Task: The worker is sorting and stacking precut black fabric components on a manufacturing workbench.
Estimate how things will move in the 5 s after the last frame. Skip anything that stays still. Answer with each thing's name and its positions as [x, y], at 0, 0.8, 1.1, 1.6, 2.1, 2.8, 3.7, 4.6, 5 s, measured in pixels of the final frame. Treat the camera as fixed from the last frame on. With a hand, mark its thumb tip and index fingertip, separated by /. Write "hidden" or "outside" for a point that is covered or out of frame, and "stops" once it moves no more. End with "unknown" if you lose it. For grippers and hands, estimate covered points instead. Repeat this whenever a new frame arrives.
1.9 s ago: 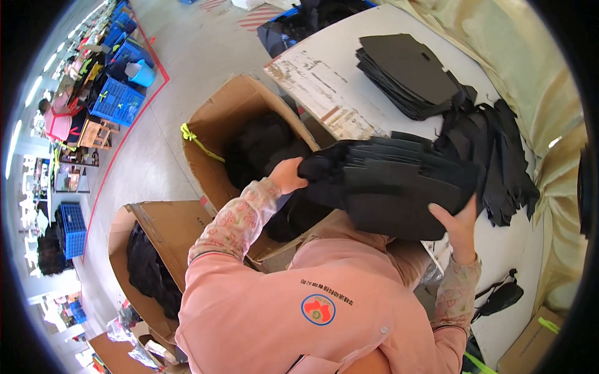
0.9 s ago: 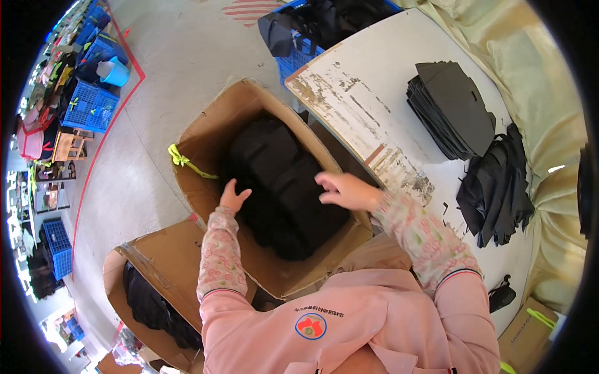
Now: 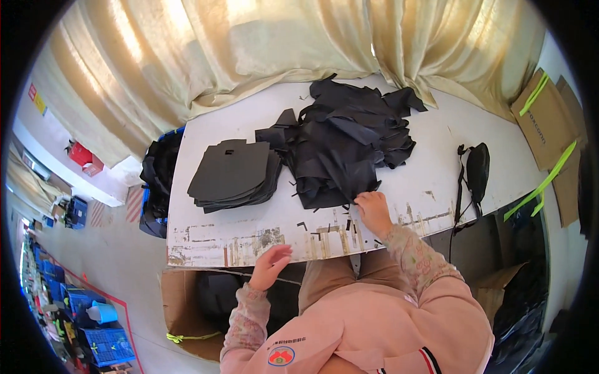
long black fabric piece with strap: [335, 183] [305, 218] [306, 228] [323, 232] [334, 235] [354, 249] [339, 238] stops
stiff dark panel with square hole: [230, 170] [230, 170] [230, 170] [230, 170] [230, 170] [230, 170] [230, 170] [229, 167] [249, 158]
left hand: [288, 260]/[288, 247] [297, 227]/[295, 216] [288, 231]/[294, 219] [262, 253]/[245, 249] [352, 239]/[340, 202] [291, 235]/[287, 228] [262, 231]/[256, 226] [258, 185]/[240, 171] [240, 194]/[239, 181]
right hand: [358, 209]/[357, 199] [380, 185]/[379, 173] [345, 244]/[338, 233] [398, 231]/[390, 225] [374, 224]/[380, 207] [413, 223]/[404, 213] [364, 236]/[361, 211] [318, 232]/[317, 229] [334, 208]/[334, 207]

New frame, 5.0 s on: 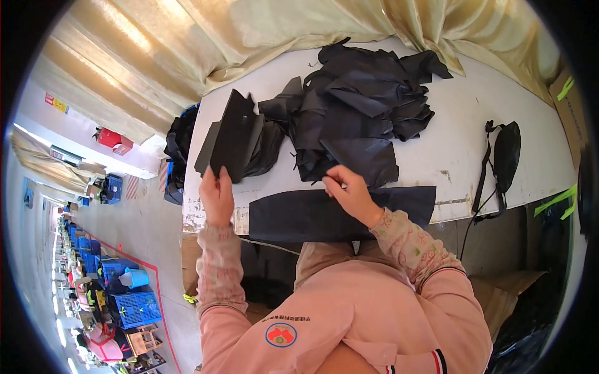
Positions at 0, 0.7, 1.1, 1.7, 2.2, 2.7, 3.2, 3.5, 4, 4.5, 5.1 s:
long black fabric piece with strap: [332, 215] [332, 215] [332, 215] [324, 220] [344, 219] stops
long black fabric piece with strap: [363, 159] [363, 159] [363, 159] [363, 159] [363, 159] [363, 159] [363, 159] [353, 144] [351, 171] [345, 173] [389, 227]
stiff dark panel with square hole: [234, 136] [329, 210] [340, 207] [389, 215] [389, 216] [391, 215] [402, 212] [402, 212] [402, 212] [402, 212] hidden
left hand: [227, 171]/[226, 159] [311, 208]/[306, 186] [321, 191]/[320, 187] [237, 202]/[229, 194] [366, 211]/[371, 196] [370, 209]/[381, 196] [372, 239]/[383, 213] [373, 239]/[383, 207] [299, 171]/[334, 170] [328, 194]/[332, 180] [393, 217]/[415, 167]
right hand: [324, 183]/[326, 182] [324, 193]/[322, 189] [346, 208]/[347, 201] [400, 202]/[397, 189] [392, 204]/[394, 191] [391, 204]/[394, 192] [392, 170]/[402, 167] [375, 142]/[383, 143] [347, 258]/[345, 248] [374, 192]/[371, 173] [452, 296]/[438, 298]

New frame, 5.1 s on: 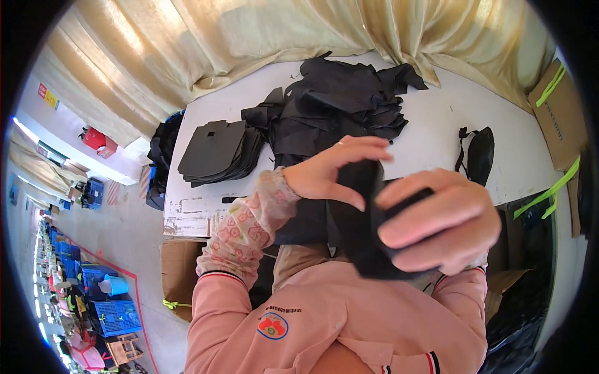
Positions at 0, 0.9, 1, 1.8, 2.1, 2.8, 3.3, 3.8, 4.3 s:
long black fabric piece with strap: [360, 210] [362, 217] [353, 213] [315, 217] [306, 214] [329, 204] stops
stiff dark panel with square hole: [212, 149] [212, 149] [212, 149] [212, 149] [212, 149] [213, 147] [246, 147] [281, 170] [297, 191]
left hand: [366, 208]/[386, 162] [267, 228]/[265, 216] [258, 225]/[253, 212] [255, 204]/[253, 193] [227, 197]/[226, 190] [234, 170]/[218, 154] [224, 176]/[221, 158] [249, 199]/[254, 181] [295, 181]/[295, 174]
right hand: [421, 259]/[408, 264] [469, 186]/[462, 186] [459, 183]/[451, 184] [355, 227]/[351, 198] [355, 227]/[350, 198] [304, 187]/[302, 188] [302, 165]/[304, 162] [310, 165]/[310, 161] [311, 180]/[307, 175]

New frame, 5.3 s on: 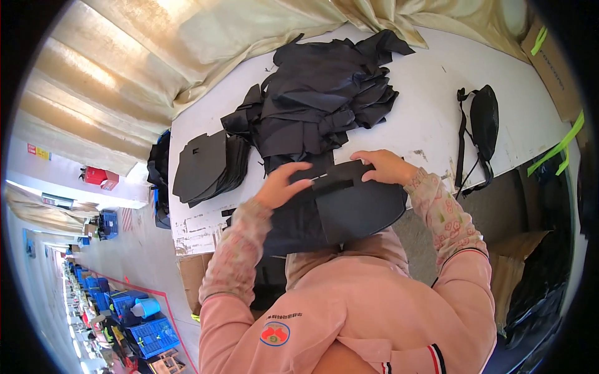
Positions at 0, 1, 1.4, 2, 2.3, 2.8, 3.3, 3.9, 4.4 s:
long black fabric piece with strap: [292, 145] [292, 145] [294, 135] [181, 131] [134, 169] [222, 171] [244, 140] [291, 203] [323, 215]
stiff dark panel with square hole: [358, 200] [356, 202] [352, 215] [352, 215] [352, 215] [352, 215] [352, 215] [352, 215] hidden
left hand: [309, 184]/[308, 167] [341, 172]/[344, 153] [296, 152]/[294, 147] [112, 159]/[120, 118] [67, 183]/[73, 142] [148, 123]/[166, 95] [256, 151]/[254, 143] [203, 247]/[201, 241] [269, 210]/[266, 204]
right hand: [367, 179]/[356, 159] [365, 181]/[356, 160] [360, 193]/[356, 174] [286, 155]/[278, 117] [225, 155]/[208, 92] [128, 104]/[152, 75] [177, 42]/[211, 34] [410, 90]/[413, 106] [403, 168]/[403, 164]

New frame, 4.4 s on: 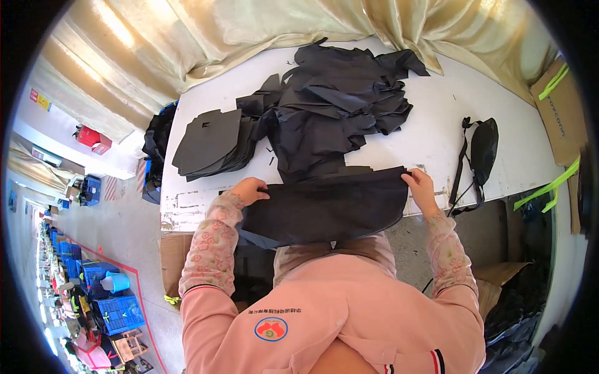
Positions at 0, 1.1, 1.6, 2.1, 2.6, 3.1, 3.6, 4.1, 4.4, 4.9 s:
long black fabric piece with strap: [326, 209] [310, 213] [295, 226] [288, 218] [303, 213] [339, 222] [359, 215] [292, 215] [296, 209] [296, 209]
stiff dark panel with square hole: [207, 140] [207, 140] [207, 140] [208, 140] [230, 141] [296, 183] [306, 193] [355, 206] stops
left hand: [268, 197]/[266, 191] [202, 210]/[210, 205] [280, 200]/[280, 195] [240, 149]/[221, 138] [202, 172]/[201, 158] [280, 238]/[289, 212] [294, 179]/[292, 173] [186, 204]/[183, 204] [297, 179]/[298, 164] [344, 193]/[355, 180]
right hand: [404, 178]/[405, 175] [352, 222]/[348, 193] [285, 202]/[278, 186] [285, 199]/[284, 196] [294, 160]/[296, 155] [302, 160]/[298, 157] [314, 197]/[303, 191] [370, 186]/[361, 173] [368, 188]/[360, 169] [367, 190]/[360, 169]

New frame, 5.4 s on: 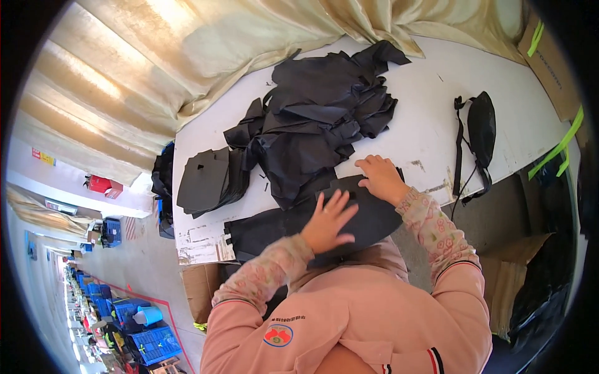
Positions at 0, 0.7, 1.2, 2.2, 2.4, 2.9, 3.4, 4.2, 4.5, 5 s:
long black fabric piece with strap: [294, 161] [264, 141] [224, 135] [286, 216] [292, 198] [344, 146] [316, 225] [312, 241] [315, 229] [309, 230]
left hand: [351, 241]/[357, 208] [273, 177]/[251, 168] [195, 158]/[211, 145] [289, 162]/[294, 147] [288, 185]/[296, 158] [267, 230]/[269, 212] [238, 242]/[232, 233] [228, 255]/[220, 249] [239, 239]/[231, 233] [242, 223]/[238, 218]
right hand: [362, 181]/[359, 164] [281, 129]/[288, 121] [264, 122]/[277, 116] [298, 192]/[286, 188] [278, 142]/[283, 132] [463, 16]/outside [399, 184]/[400, 183] [401, 196]/[398, 192] [395, 181]/[396, 182] [366, 203]/[361, 181]

